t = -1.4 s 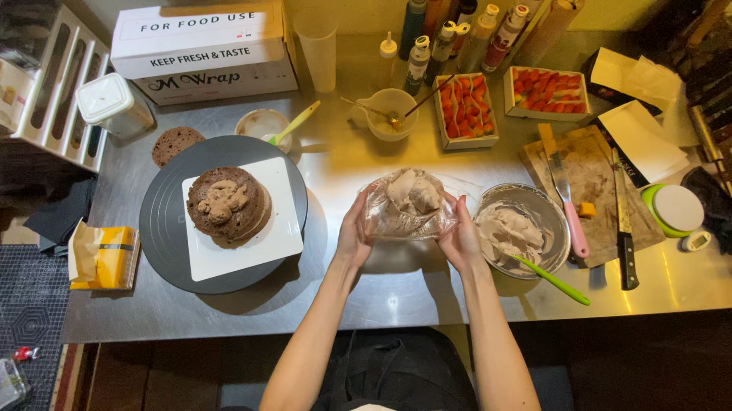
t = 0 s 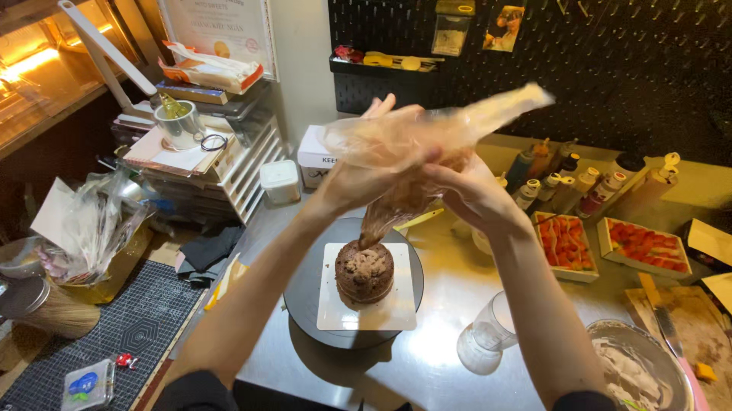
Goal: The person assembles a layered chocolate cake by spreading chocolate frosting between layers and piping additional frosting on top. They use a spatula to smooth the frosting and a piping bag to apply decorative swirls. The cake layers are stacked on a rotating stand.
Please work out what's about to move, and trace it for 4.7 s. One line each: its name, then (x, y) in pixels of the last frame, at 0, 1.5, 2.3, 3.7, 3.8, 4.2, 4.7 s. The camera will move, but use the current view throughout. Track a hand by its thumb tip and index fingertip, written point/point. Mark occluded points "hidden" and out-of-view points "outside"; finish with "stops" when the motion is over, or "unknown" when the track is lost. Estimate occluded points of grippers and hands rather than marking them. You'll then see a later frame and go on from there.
clear piping bag of chocolate frosting: (403, 177) (355, 197) (341, 200) (419, 247) (419, 265) (423, 265) (434, 260)
round dark gray cake turntable: (353, 282) (353, 282) (351, 262) stops
layered chocolate cake: (365, 272) (365, 272) (359, 255) stops
square white cake board: (366, 288) (366, 288) (362, 269) stops
left hand: (424, 137)/(433, 120) (350, 215)/(343, 185) (305, 263)/(304, 254) (314, 265)/(312, 256) (317, 269)/(316, 259) (318, 272)/(316, 261) (309, 261)/(309, 252)
right hand: (417, 162)/(410, 148) (360, 179)/(367, 175) (332, 180)/(342, 187) (427, 225)/(427, 220) (433, 247)/(429, 240) (434, 252)/(442, 234) (449, 236)/(447, 231)

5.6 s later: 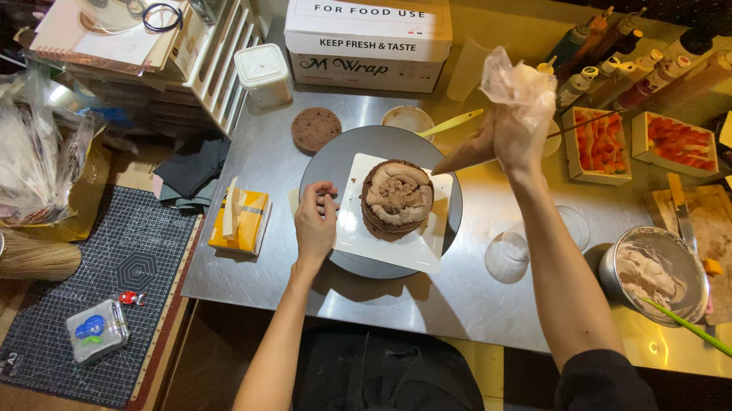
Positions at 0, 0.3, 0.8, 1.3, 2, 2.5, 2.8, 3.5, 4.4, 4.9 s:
clear piping bag of chocolate frosting: (494, 126) (455, 115) (402, 105) (389, 123) (486, 294) (456, 225) (461, 231) stops
pink-handled metal icing spatula: (686, 226) (686, 226) (686, 226) (686, 226) (686, 226) (678, 237) outside (501, 212) (455, 229) (424, 232)
layered chocolate cake: (397, 198) (398, 198) (399, 195) (401, 194) (379, 192) (379, 192) (379, 192) (388, 183) (386, 170) (380, 165)
square white cake board: (393, 212) (394, 214) (394, 210) (399, 208) (387, 209) (387, 209) (387, 209) (388, 202) (386, 183) (383, 174)
left hand: (328, 198)/(329, 188) (328, 198)/(329, 186) (330, 198)/(330, 187) (326, 198)/(326, 188) (501, 301)/(465, 279) (468, 227)/(440, 208) (461, 271)/(448, 258) (380, 259)/(369, 248) (351, 226)/(346, 216) (351, 245)/(346, 219)
right hand: (499, 92)/(495, 96) (450, 90)/(446, 89) (384, 78)/(382, 73) (380, 106)/(391, 114) (495, 358)/(502, 346) (668, 259)/(685, 254) (728, 260)/outside (508, 230)/(500, 201) (456, 241)/(450, 216) (434, 247)/(425, 221)

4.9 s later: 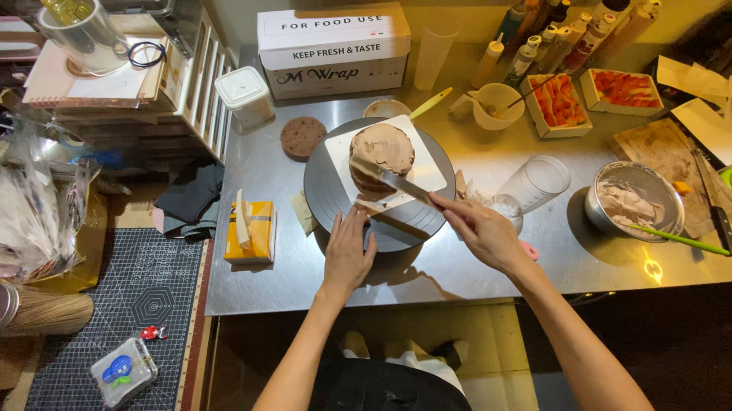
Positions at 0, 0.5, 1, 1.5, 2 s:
pink-handled metal icing spatula: (437, 203) (438, 171) (486, 181) (450, 168) (439, 179)
layered chocolate cake: (382, 159) (381, 156) (394, 167) (390, 182) (372, 179)
square white cake board: (385, 167) (382, 165) (397, 183) (390, 198) (368, 192)
left hand: (372, 233)/(363, 210) (369, 230)/(364, 208) (345, 201)/(338, 187) (376, 239)/(368, 228) (377, 253)/(373, 244)
right hand: (448, 215)/(435, 194) (441, 180)/(430, 163) (498, 188)/(480, 173) (459, 177)/(443, 165) (444, 188)/(426, 178)

